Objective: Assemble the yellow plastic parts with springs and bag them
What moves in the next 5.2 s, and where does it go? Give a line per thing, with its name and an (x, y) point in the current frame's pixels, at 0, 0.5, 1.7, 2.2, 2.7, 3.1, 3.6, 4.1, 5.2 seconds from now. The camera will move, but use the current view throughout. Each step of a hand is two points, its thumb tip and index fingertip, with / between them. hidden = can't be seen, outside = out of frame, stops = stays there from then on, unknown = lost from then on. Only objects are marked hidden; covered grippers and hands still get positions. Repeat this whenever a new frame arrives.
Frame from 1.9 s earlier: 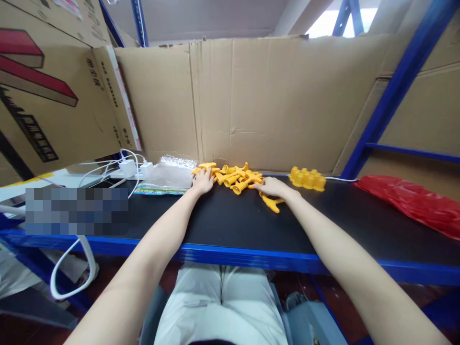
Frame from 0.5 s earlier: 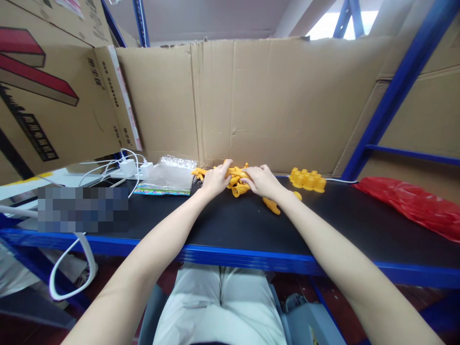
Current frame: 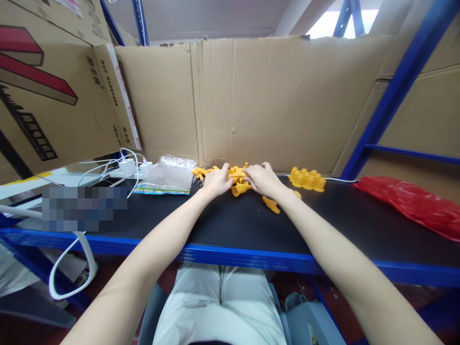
yellow T-handle corkscrew: (236, 172) (236, 172) (230, 175) (209, 165) (204, 168) (203, 166) (212, 160) (210, 166) hidden
yellow plastic cap: hidden hidden (258, 166) (285, 170) stops
yellow T-handle corkscrew: hidden hidden hidden hidden hidden hidden hidden (222, 180) (240, 158)
left hand: (230, 179)/(229, 170) (235, 178)/(230, 172) (229, 178)/(225, 174) (213, 171)/(216, 165) (210, 174)/(214, 167) (210, 176)/(212, 165) (215, 169)/(218, 164) (213, 173)/(216, 169) (217, 173)/(217, 171)
right hand: (246, 177)/(244, 174) (252, 172)/(247, 170) (262, 167)/(256, 165) (282, 171)/(286, 169) (287, 174)/(287, 171) (286, 173)/(287, 168) (252, 167)/(251, 162) (227, 181)/(221, 180) (247, 161)/(245, 156)

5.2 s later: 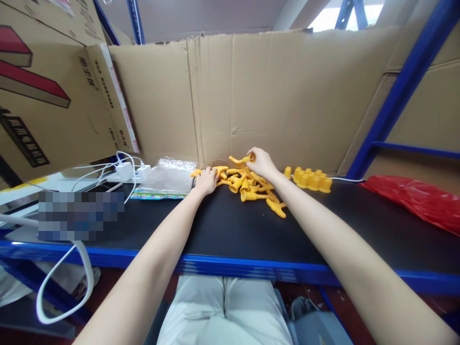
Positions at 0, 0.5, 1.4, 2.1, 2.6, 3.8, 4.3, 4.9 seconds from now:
yellow T-handle corkscrew: (241, 159) (250, 156) (233, 169) (235, 170) (235, 172) (235, 176) (234, 176) (213, 169)
yellow plastic cap: (252, 157) (268, 161) (248, 175) (250, 172) (248, 172) hidden (248, 169) (289, 171)
left hand: (218, 176)/(218, 173) (220, 173)/(219, 160) (222, 171)/(228, 160) (229, 174)/(228, 162) (228, 177)/(231, 170) (234, 183)/(231, 177) (229, 182)/(228, 176) (213, 175)/(215, 171)
right hand: (249, 162)/(247, 157) (259, 163)/(264, 158) (242, 177)/(239, 170) (249, 176)/(247, 172) (250, 175)/(245, 173) (252, 173)/(246, 172) (252, 178)/(249, 177) (287, 170)/(290, 169)

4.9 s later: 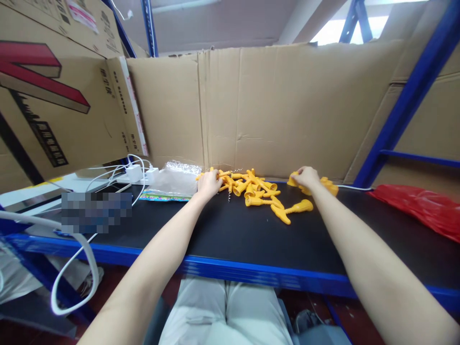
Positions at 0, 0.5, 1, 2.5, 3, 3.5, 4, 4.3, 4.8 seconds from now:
yellow T-handle corkscrew: hidden hidden hidden hidden (244, 166) (264, 171) (245, 170) (235, 173) (236, 178)
yellow plastic cap: hidden hidden hidden hidden (241, 164) (279, 157) (264, 166) (254, 173) (253, 181)
left hand: (218, 179)/(220, 176) (215, 176)/(216, 170) (217, 177)/(221, 172) (232, 191)/(234, 187) (230, 192)/(228, 181) (230, 193)/(230, 186) (243, 183)/(240, 165) (228, 178)/(232, 169) (228, 181)/(230, 173)
right hand: (292, 177)/(295, 176) (297, 183)/(298, 178) (287, 174)/(286, 170) (237, 182)/(237, 179) (239, 171)/(239, 166) (268, 161)/(274, 157) (260, 158)/(263, 166) (247, 176)/(251, 176) (248, 184)/(249, 182)

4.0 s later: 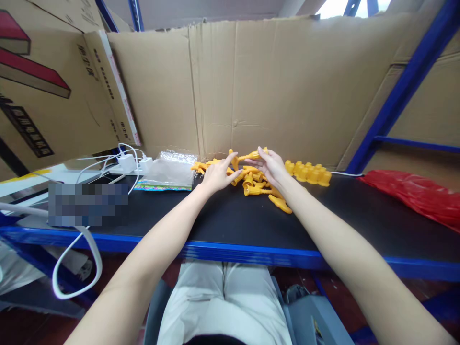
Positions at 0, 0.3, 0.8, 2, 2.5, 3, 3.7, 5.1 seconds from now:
yellow T-handle corkscrew: (241, 158) (231, 161) (233, 167) (220, 159) (218, 161) (217, 160) (221, 164) hidden
yellow plastic cap: (260, 153) (250, 161) (249, 169) (292, 164) (300, 172) (297, 169) hidden hidden
yellow T-handle corkscrew: hidden hidden hidden hidden hidden hidden (237, 182) (231, 160)
yellow plastic cap: hidden hidden hidden hidden hidden hidden (235, 183) (247, 163)
left hand: (240, 171)/(236, 153) (225, 167)/(228, 158) (224, 170)/(226, 161) (224, 165)/(219, 172) (220, 168)/(220, 162) (222, 170)/(223, 162) (229, 178)/(225, 166) (227, 168)/(229, 155)
right hand: (257, 145)/(259, 154) (243, 163)/(247, 163) (244, 172)/(246, 170) (288, 164)/(295, 165) (295, 176)/(297, 176) (296, 170)/(295, 171) (233, 188)/(230, 179) (248, 171)/(242, 172)

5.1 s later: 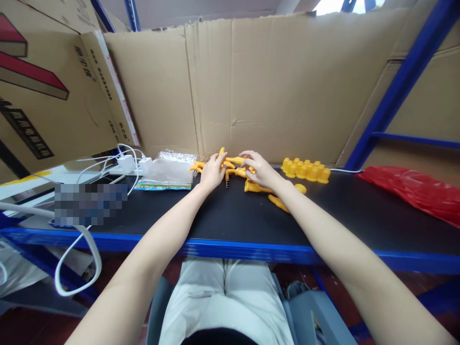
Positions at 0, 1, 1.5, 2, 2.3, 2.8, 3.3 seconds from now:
yellow T-handle corkscrew: (229, 159) (233, 171) stops
yellow plastic cap: (245, 161) (245, 172) stops
left hand: (226, 166)/(228, 154) (228, 174)/(229, 167) stops

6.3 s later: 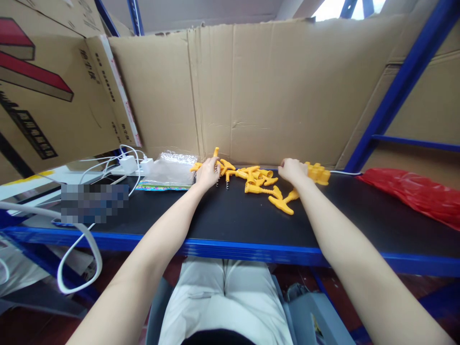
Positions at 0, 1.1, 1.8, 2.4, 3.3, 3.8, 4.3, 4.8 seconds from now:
yellow T-handle corkscrew: hidden hidden (251, 170) (258, 149) (233, 165) (237, 169) (238, 170) (246, 156)
left hand: (218, 166)/(220, 159) (225, 177)/(219, 165) (228, 177)/(226, 174) (233, 183)/(235, 180) (230, 170)/(232, 162) (229, 173)/(231, 165) (229, 172)/(232, 166) (237, 160)/(243, 153)
right hand: (281, 168)/(283, 168) (242, 181)/(242, 182) (250, 176)/(248, 174) (256, 161)/(252, 161) (241, 170)/(235, 169) (243, 171)/(244, 171) (242, 177)/(245, 175) (257, 163)/(259, 163)

